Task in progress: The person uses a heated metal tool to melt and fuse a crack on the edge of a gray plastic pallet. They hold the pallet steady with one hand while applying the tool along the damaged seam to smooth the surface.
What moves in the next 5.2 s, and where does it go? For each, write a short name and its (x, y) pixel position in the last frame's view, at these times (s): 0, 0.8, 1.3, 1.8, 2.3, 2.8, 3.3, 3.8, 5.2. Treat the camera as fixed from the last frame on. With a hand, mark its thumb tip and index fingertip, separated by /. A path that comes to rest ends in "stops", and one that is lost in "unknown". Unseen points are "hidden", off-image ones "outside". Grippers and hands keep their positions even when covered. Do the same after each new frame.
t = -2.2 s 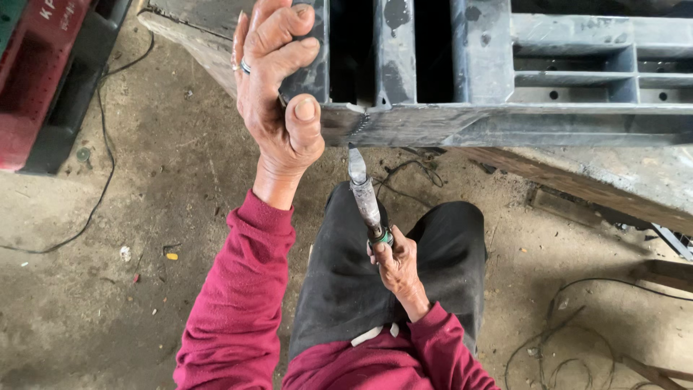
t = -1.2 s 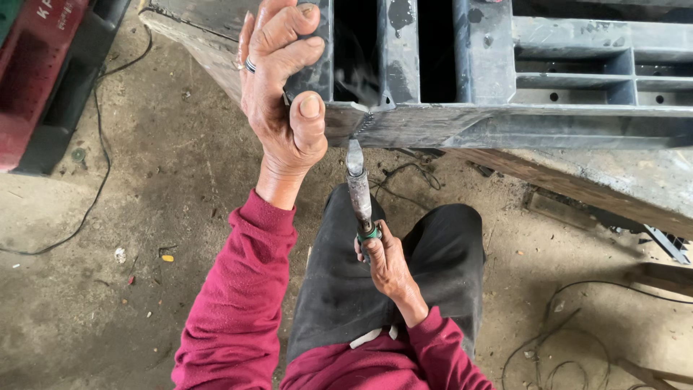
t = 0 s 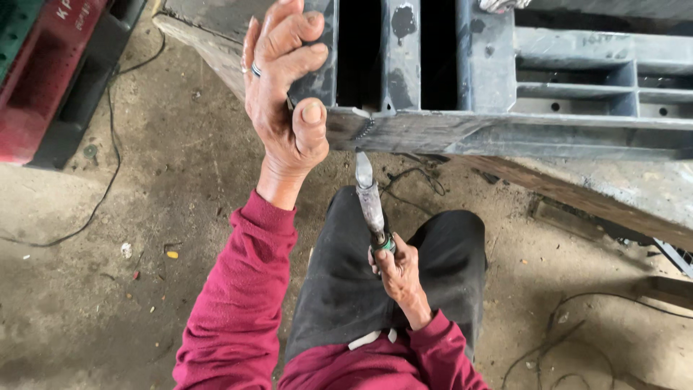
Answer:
soldering iron with green and black handle: (371, 209) (366, 206) (365, 205) (365, 205) (375, 205) (374, 217) (370, 208) (369, 204) (349, 214)
left hand: (315, 103)/(319, 54) (326, 109)/(328, 58) (328, 111)/(328, 61) (325, 109)/(326, 59) (324, 118)/(324, 53) (299, 150)/(331, 64) (300, 148)/(310, 60) (307, 151)/(318, 58) (362, 276)/(346, 273)
right hand: (379, 246)/(375, 249) (372, 246)/(367, 246) (371, 245)/(364, 246) (370, 246)/(363, 246) (381, 245)/(375, 243) (382, 254)/(379, 255) (378, 246)/(374, 247) (374, 244)/(370, 243) (472, 127)/(475, 114)

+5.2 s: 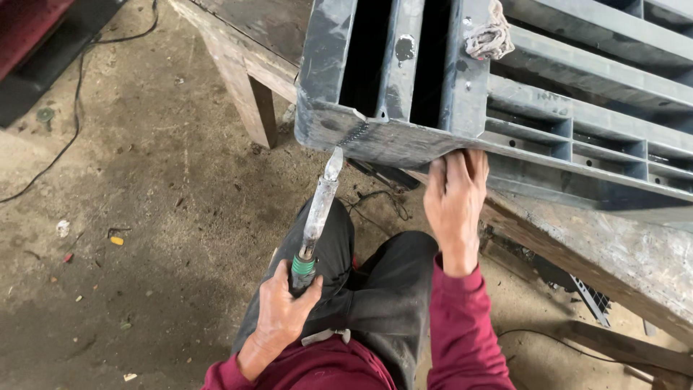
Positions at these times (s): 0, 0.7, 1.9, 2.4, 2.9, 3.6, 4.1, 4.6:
soldering iron with green and black handle: (317, 219) (318, 217) (305, 206) (304, 216) stops
left hand: (320, 280)/(304, 275) (307, 266)/(290, 264) (317, 261)/(307, 262) (311, 272)/(299, 275) (312, 270)/(300, 271) (314, 267)/(302, 270) (311, 266)/(300, 267) (313, 261)/(303, 266)
right hand: (440, 158)/(443, 149) (443, 160)/(446, 169) (382, 162)/(422, 137) (382, 159)/(420, 124) (378, 156)/(417, 127) (377, 158)/(417, 125) (377, 159)/(416, 126) (380, 158)/(415, 131)

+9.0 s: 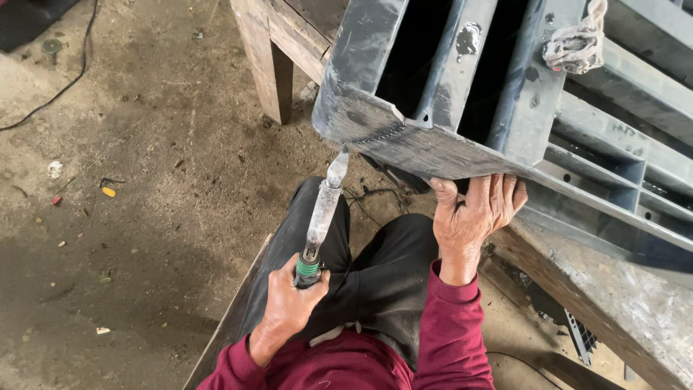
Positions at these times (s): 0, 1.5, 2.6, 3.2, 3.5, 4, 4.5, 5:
soldering iron with green and black handle: (322, 217) (323, 214) (318, 224) (335, 216) (333, 235) (335, 213) stops
left hand: (326, 274)/(317, 273) (330, 263)/(319, 266) (331, 281)/(319, 282) (341, 281)/(342, 262) (350, 288)/(345, 265) (340, 267)/(344, 242) (339, 258)/(345, 238) (336, 255)/(342, 242)
right hand: (434, 177)/(477, 150) (433, 179)/(468, 158) (424, 238)/(439, 213) (323, 291)/(336, 253) (324, 289)/(340, 256) (322, 269)/(342, 247) (320, 264)/(342, 241) (317, 263)/(336, 238)

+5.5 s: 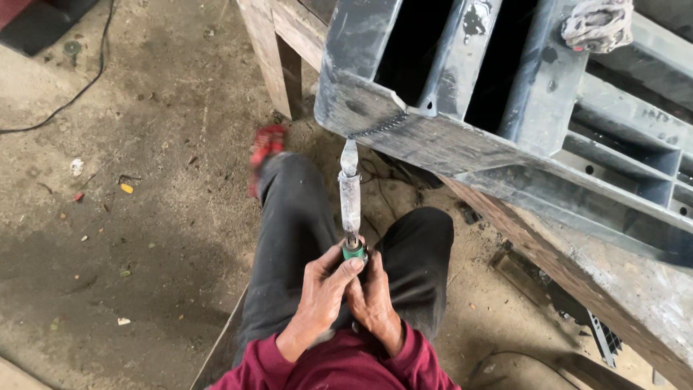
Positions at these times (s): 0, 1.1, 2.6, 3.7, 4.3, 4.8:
soldering iron with green and black handle: (350, 206) (351, 209) (353, 211) (351, 199) (452, 243) (570, 227)
small crumpled grayish rag: (598, 25) (598, 25) (598, 25) (598, 25) (598, 25) (496, 72)
left hand: (358, 258)/(362, 240) (358, 260)/(363, 246) (357, 259)/(361, 246) (357, 248)/(361, 236) (417, 297)/(423, 261) (600, 31)/(604, 27)
right hand: (349, 268)/(357, 247) (341, 268)/(355, 248) (342, 265)/(359, 243) (342, 253)/(354, 234) (396, 293)/(410, 272) (458, 271)/(495, 249)

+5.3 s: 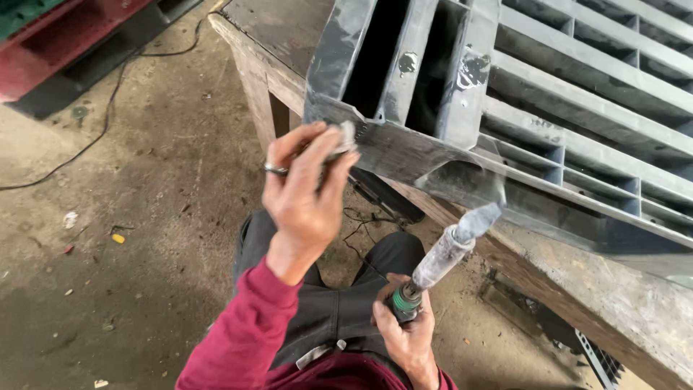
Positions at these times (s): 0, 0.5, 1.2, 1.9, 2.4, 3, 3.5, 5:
soldering iron with green and black handle: (440, 261) (441, 263) (444, 284) (376, 268) (391, 231) (379, 223) stops
small crumpled grayish rag: (343, 138) (318, 165) (443, 203) (483, 193) stops
left hand: (352, 146)/(335, 124) (332, 173)/(320, 168) (422, 234)/(452, 213) (479, 385)/(485, 376) (397, 307)/(378, 273) (393, 284)/(405, 269) (392, 284)/(405, 271) (392, 278)/(401, 269)
right hand: (379, 304)/(393, 275) (377, 316)/(397, 295) (386, 322)/(408, 315) (359, 332)/(379, 316) (385, 307)/(400, 276) (384, 300)/(405, 263) (382, 297)/(408, 262) (379, 290)/(404, 257)

